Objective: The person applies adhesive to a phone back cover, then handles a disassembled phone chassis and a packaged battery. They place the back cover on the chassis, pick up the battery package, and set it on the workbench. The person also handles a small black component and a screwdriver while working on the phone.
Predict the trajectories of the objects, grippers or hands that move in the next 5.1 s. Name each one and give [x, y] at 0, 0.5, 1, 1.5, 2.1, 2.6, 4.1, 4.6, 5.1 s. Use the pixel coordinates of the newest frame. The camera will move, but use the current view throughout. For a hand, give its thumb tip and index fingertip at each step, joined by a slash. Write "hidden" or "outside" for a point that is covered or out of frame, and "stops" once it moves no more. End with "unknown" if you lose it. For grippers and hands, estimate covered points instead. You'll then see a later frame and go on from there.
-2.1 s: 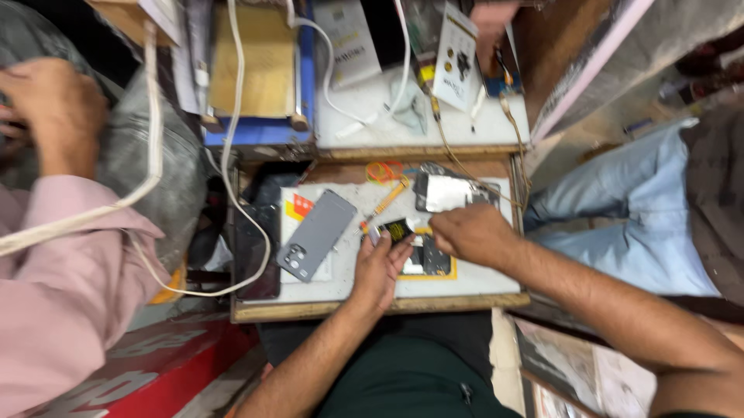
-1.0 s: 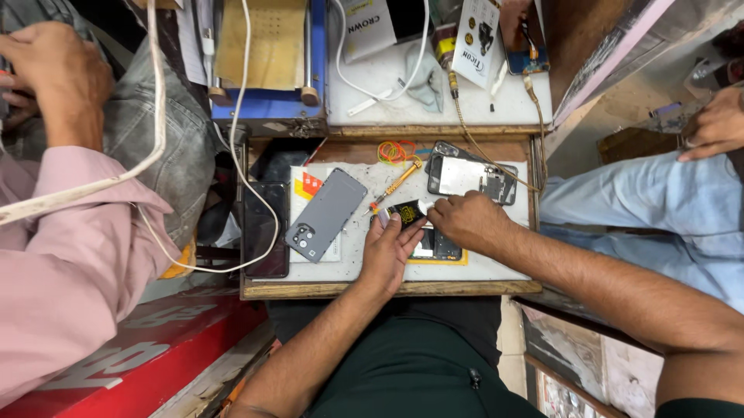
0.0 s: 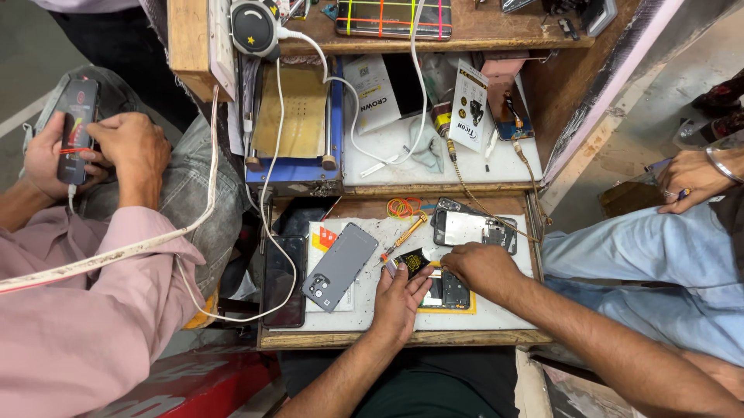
right hand: [451, 270]/[450, 265] [461, 271]/[454, 265] [460, 268]/[448, 260] [454, 271]/[442, 261] [447, 273]/[446, 265] [468, 265]/[469, 258] [450, 278]/[452, 273] [449, 278]/[448, 270] [512, 267]/[512, 262]

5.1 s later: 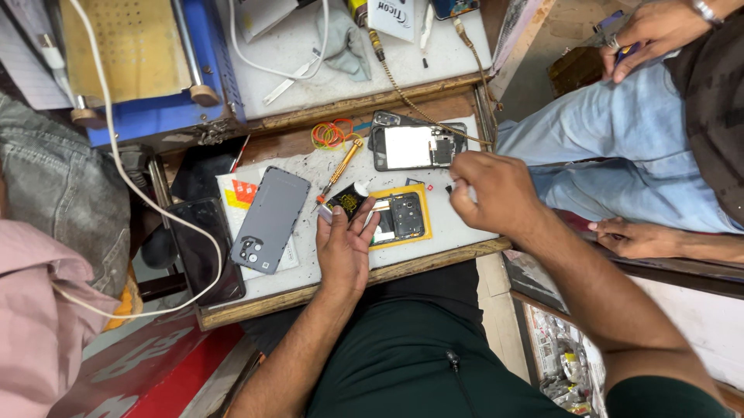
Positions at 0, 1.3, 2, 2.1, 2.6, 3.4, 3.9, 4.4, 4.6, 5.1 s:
black and yellow glue tube: [346, 201] [356, 219] [381, 201] [381, 200] [377, 198] [400, 200] [404, 212] [406, 227] [406, 231] [392, 239]
left hand: [338, 208]/[344, 196] [356, 222]/[353, 210] [368, 208]/[373, 190] [362, 208]/[371, 188] [365, 203]/[371, 187] [382, 208]/[391, 192] [385, 218]/[396, 201] [387, 233]/[399, 214] [387, 237]/[401, 220] [373, 245]/[384, 227]
right hand: [459, 182]/[458, 176] [446, 206]/[447, 208] [421, 234]/[429, 201] [414, 244]/[425, 199] [410, 246]/[421, 202] [411, 246]/[419, 204] [413, 246]/[423, 202] [412, 247]/[423, 201] [414, 246]/[421, 202] [412, 247]/[411, 217]

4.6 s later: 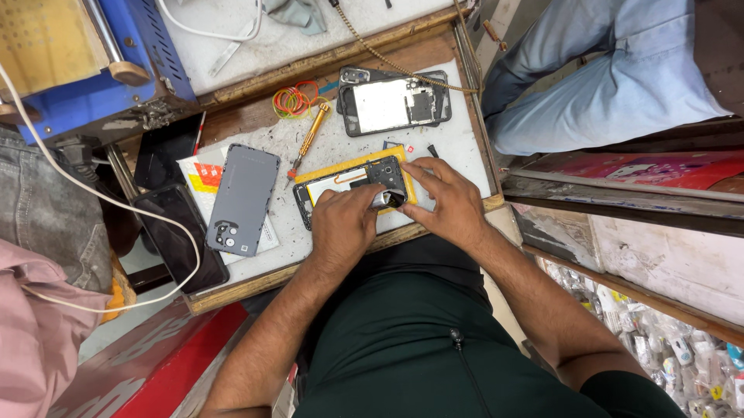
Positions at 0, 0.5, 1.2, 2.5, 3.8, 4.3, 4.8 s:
black and yellow glue tube: [388, 199] [372, 208] [347, 219] [311, 235] [245, 122] [232, 122] [232, 122]
grey phone back cover: [243, 200] [243, 200] [243, 200] [243, 200] [243, 200] [225, 196] [213, 235]
left hand: [369, 207]/[381, 186] [354, 216]/[363, 196] [327, 230]/[336, 209] [296, 244]/[301, 224] [254, 112]/[228, 99] [250, 211]/[210, 184] [230, 227]/[232, 210]
right hand: [401, 213]/[404, 163] [399, 214]/[395, 181] [398, 213]/[395, 184] [401, 212]/[397, 182] [440, 178]/[438, 188] [376, 198]/[368, 195] [267, 205]/[264, 202]

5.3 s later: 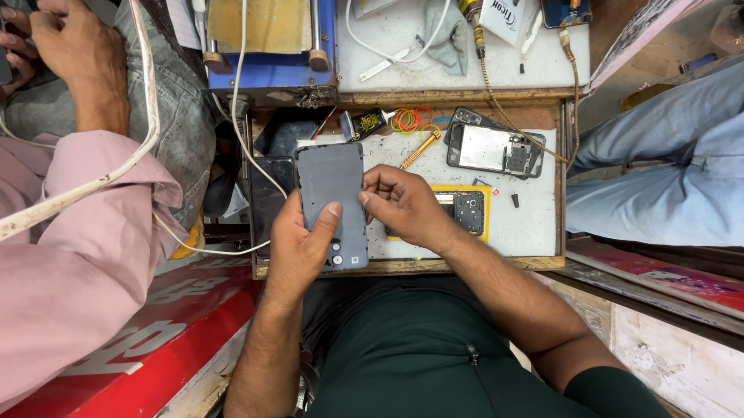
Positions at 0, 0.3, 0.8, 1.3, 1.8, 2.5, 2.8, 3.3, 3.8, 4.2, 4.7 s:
grey phone back cover: [332, 206] [343, 195] [299, 190] [322, 194] [337, 202] [326, 209] [346, 223] [284, 211] [302, 202] [306, 203] [335, 234]
left hand: [337, 204]/[337, 189] [343, 208]/[330, 200] [306, 194]/[295, 182] [328, 196]/[318, 181] [343, 205]/[337, 190] [328, 212]/[317, 203] [343, 222]/[334, 211] [316, 196]/[313, 183] [346, 200]/[345, 192] [362, 206]/[367, 203] [367, 212]/[363, 202]
right hand: [364, 195]/[361, 198] [364, 185]/[366, 186] [366, 194]/[364, 189] [362, 185]/[349, 184] [373, 174]/[364, 161] [415, 144]/[410, 151] [383, 171]/[375, 159] [363, 203]/[360, 204] [378, 200]/[373, 191] [381, 183]/[376, 194] [378, 183]/[380, 180]

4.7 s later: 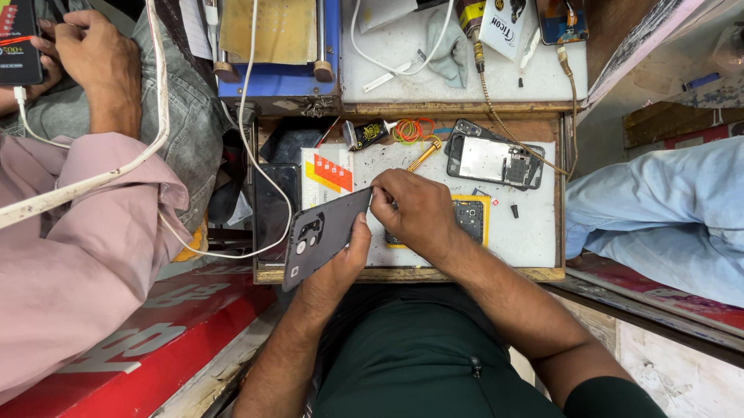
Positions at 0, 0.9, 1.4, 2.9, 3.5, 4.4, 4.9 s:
grey phone back cover: [328, 235] [304, 226] [301, 223] [303, 176] [310, 177] stops
left hand: [364, 217]/[359, 208] [344, 214]/[339, 201] [335, 211]/[330, 206] [344, 215]/[339, 205] [347, 211]/[343, 202] [350, 212]/[354, 208] [352, 210]/[352, 210]
right hand: [375, 190]/[377, 187] [356, 193]/[354, 181] [377, 157]/[380, 156] [353, 199]/[351, 190] [358, 192]/[352, 185] [360, 194]/[350, 191] [368, 195]/[355, 192]

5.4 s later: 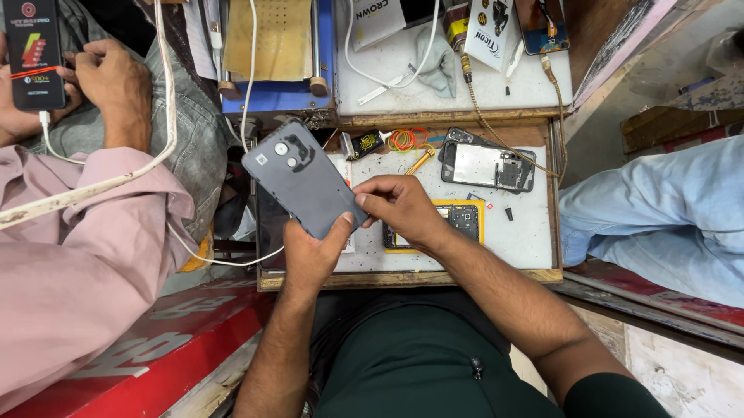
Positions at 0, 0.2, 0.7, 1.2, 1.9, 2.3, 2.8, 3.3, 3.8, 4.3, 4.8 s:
grey phone back cover: [305, 183] [308, 185] [308, 191] [294, 190] [272, 190] [304, 189] [329, 207] [318, 203] [304, 230] [325, 241] [329, 256]
left hand: [347, 216]/[348, 213] [348, 216]/[346, 211] [346, 217]/[343, 211] [341, 217]/[339, 213] [320, 213]/[314, 208] [340, 222]/[335, 212] [350, 246]/[348, 234] [309, 239]/[314, 205] [337, 217]/[342, 202] [350, 220]/[346, 205] [365, 233]/[361, 222]
right hand: [360, 200]/[350, 198] [362, 201]/[358, 195] [366, 197]/[363, 190] [355, 205]/[352, 193] [378, 192]/[378, 189] [348, 206]/[346, 194] [364, 176]/[357, 160] [374, 170]/[365, 166] [362, 198]/[351, 199] [366, 207]/[364, 204] [376, 228]/[372, 221]

